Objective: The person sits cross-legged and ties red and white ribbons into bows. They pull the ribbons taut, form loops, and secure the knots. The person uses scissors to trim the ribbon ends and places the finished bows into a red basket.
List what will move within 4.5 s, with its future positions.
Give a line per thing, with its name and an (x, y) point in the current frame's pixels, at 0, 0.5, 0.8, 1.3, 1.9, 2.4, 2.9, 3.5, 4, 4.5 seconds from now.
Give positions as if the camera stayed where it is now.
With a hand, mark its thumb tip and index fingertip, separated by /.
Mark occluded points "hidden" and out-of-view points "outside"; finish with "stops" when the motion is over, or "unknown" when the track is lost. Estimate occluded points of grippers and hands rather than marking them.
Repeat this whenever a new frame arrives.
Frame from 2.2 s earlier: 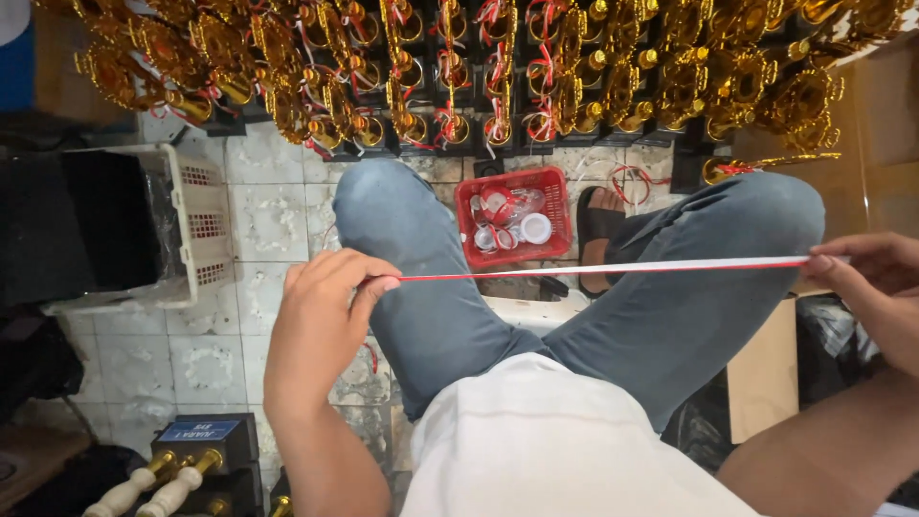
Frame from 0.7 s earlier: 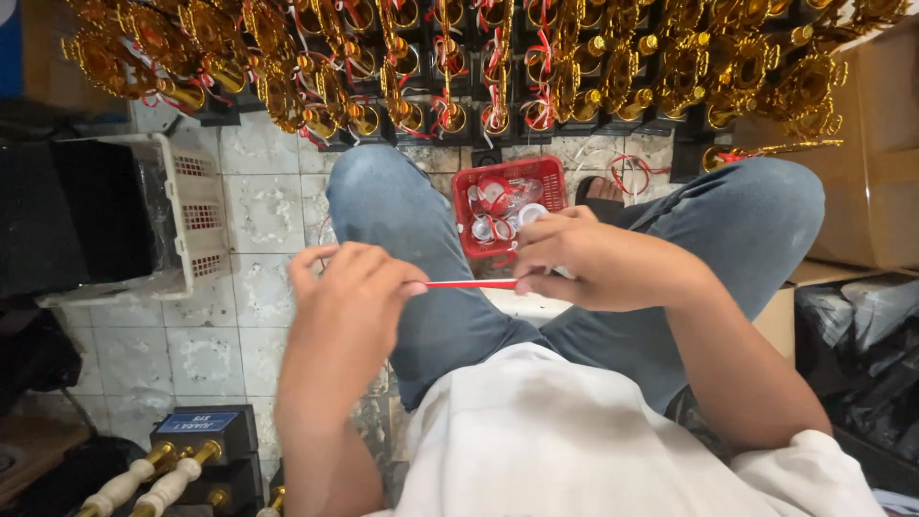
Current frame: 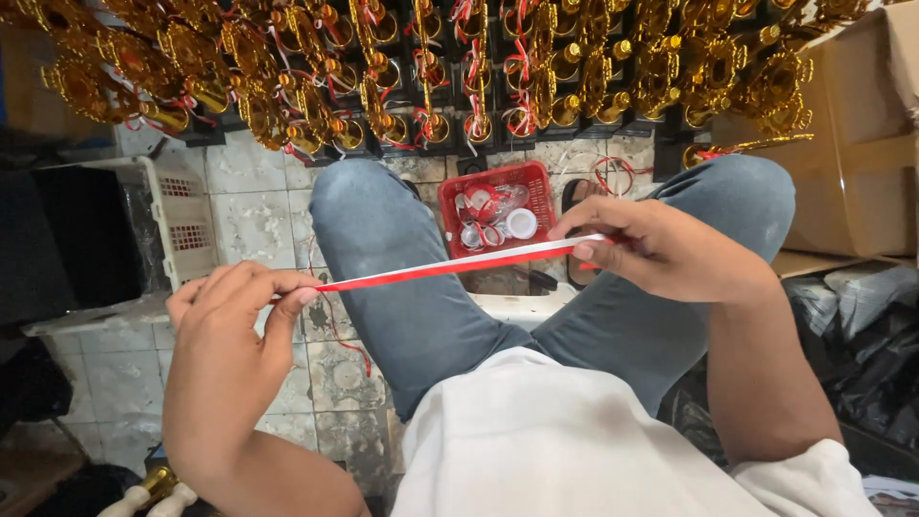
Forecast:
red and white ribbon pair: (467, 263) (470, 273) (472, 277) (470, 275) (470, 261) (482, 257) (477, 263) (539, 253) (572, 262) (565, 263)
left hand: (306, 293)/(319, 294) (310, 310)/(322, 313) (309, 313)/(325, 314) (309, 310)/(324, 312) (283, 284)/(294, 287) (278, 280)/(285, 284) (256, 282)/(267, 283) (328, 272)/(335, 271) (381, 270)/(389, 274) (364, 275)/(372, 275)
right hand: (583, 248)/(550, 245) (582, 258)/(571, 258) (583, 266)/(582, 259) (589, 256)/(585, 265) (651, 247)/(645, 250) (689, 240)/(665, 227) (697, 235)/(670, 248) (764, 238)/(758, 234) (769, 251)/(772, 243) (772, 254)/(775, 248)

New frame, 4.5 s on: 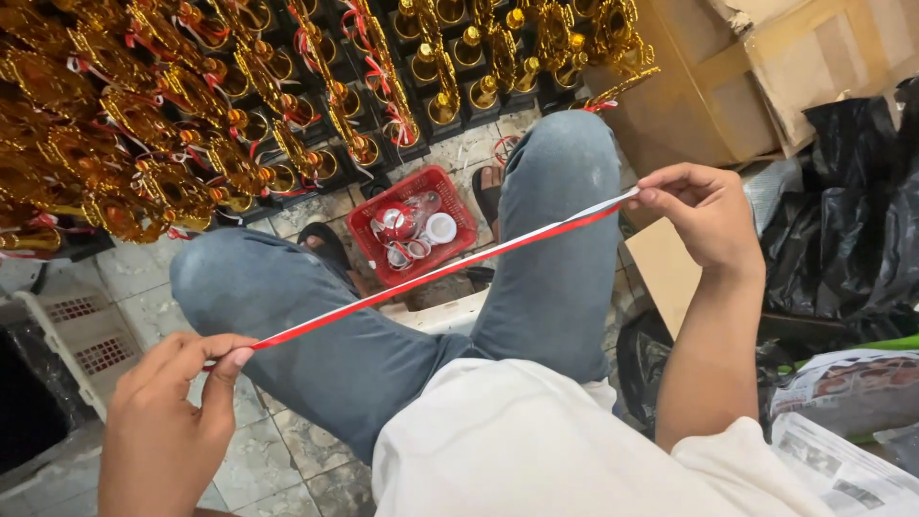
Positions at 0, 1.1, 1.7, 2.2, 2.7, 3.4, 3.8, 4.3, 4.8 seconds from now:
red and white ribbon pair: (445, 269) (431, 272) (458, 274) (363, 312) (347, 309) (311, 335) (332, 328) (353, 303) (357, 277)
left hand: (238, 352)/(251, 347) (262, 369)/(274, 376) (258, 395)/(265, 405) (216, 406)/(236, 407) (202, 415)/(222, 412) (190, 422)/(211, 421) (148, 424)/(170, 418) (153, 408)/(167, 399) (164, 391)/(175, 390)
right hand: (639, 193)/(640, 186) (526, 173)/(515, 137) (300, 390)/(307, 388) (324, 353)/(331, 349) (340, 330)/(341, 329) (375, 304)/(378, 309) (473, 264)/(464, 268) (520, 228)/(516, 224) (514, 184)/(527, 175)

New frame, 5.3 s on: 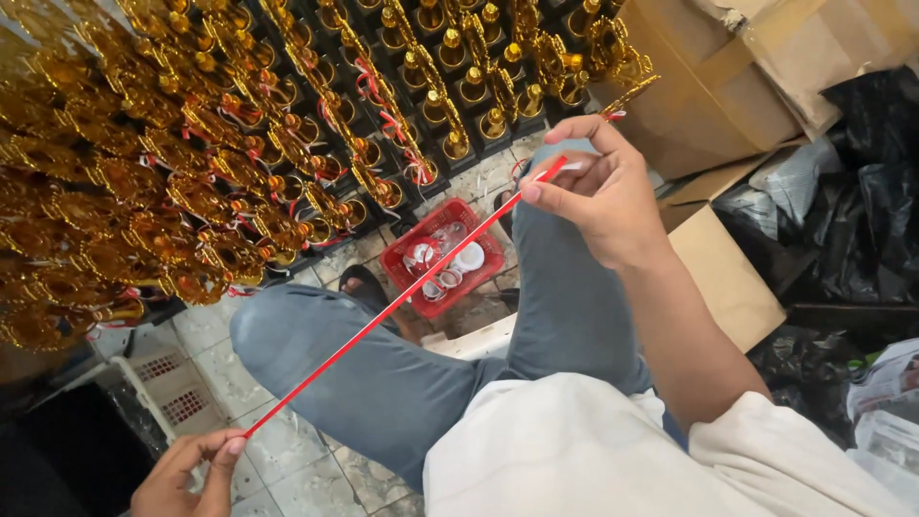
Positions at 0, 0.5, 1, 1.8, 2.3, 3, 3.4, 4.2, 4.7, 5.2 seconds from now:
red and white ribbon pair: (402, 296) (400, 291) (402, 291) (414, 296) (415, 295) (462, 278) (473, 268) (474, 265) (464, 271) (483, 259)
left hand: (238, 431)/(247, 436) (249, 429)/(255, 434) (254, 432)/(257, 434) (262, 442)/(263, 450) (262, 441)/(261, 448) (278, 440)/(293, 442) (283, 409)/(298, 421) (286, 410)/(298, 421) (272, 414)/(287, 426) (262, 425)/(270, 434)
right hand: (526, 191)/(550, 144) (532, 164)/(553, 116) (538, 157)/(556, 114) (571, 141)/(580, 113) (573, 143)/(601, 100) (633, 115)/(668, 88) (654, 118)/(686, 94) (662, 114)/(680, 99) (658, 115)/(676, 96) (693, 118)/(689, 114)

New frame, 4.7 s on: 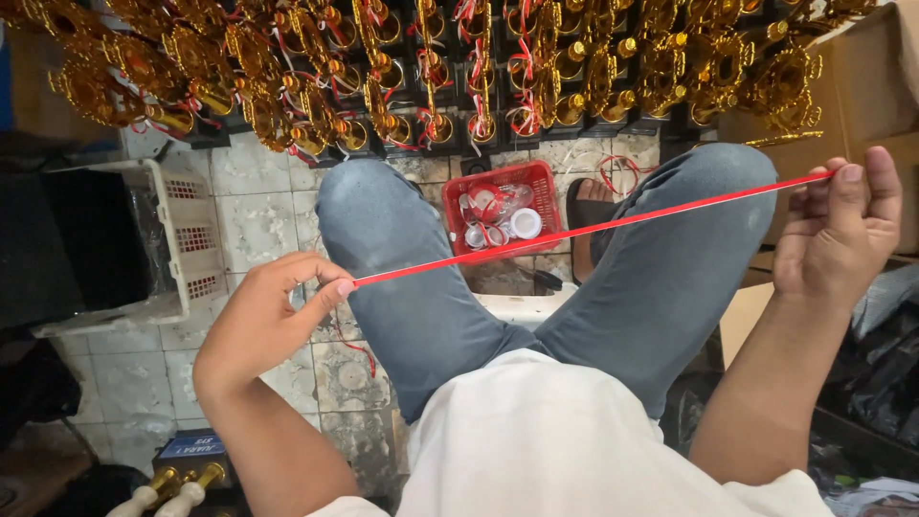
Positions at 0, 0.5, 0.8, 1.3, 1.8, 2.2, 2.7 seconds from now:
red and white ribbon pair: (589, 230) (598, 228) (554, 223) (517, 240) (526, 238) (527, 242) (483, 88)
left hand: (348, 281)/(351, 299) (337, 286)/(340, 299) (309, 272)/(312, 287) (316, 273)/(315, 287) (358, 249)/(353, 255) (353, 252)/(348, 262) (402, 282)/(401, 279)
right hand: (851, 166)/(875, 156) (851, 187)/(850, 181) (815, 169)/(854, 152) (742, 193)/(749, 182) (708, 189)/(723, 175) (719, 172)/(735, 147) outside

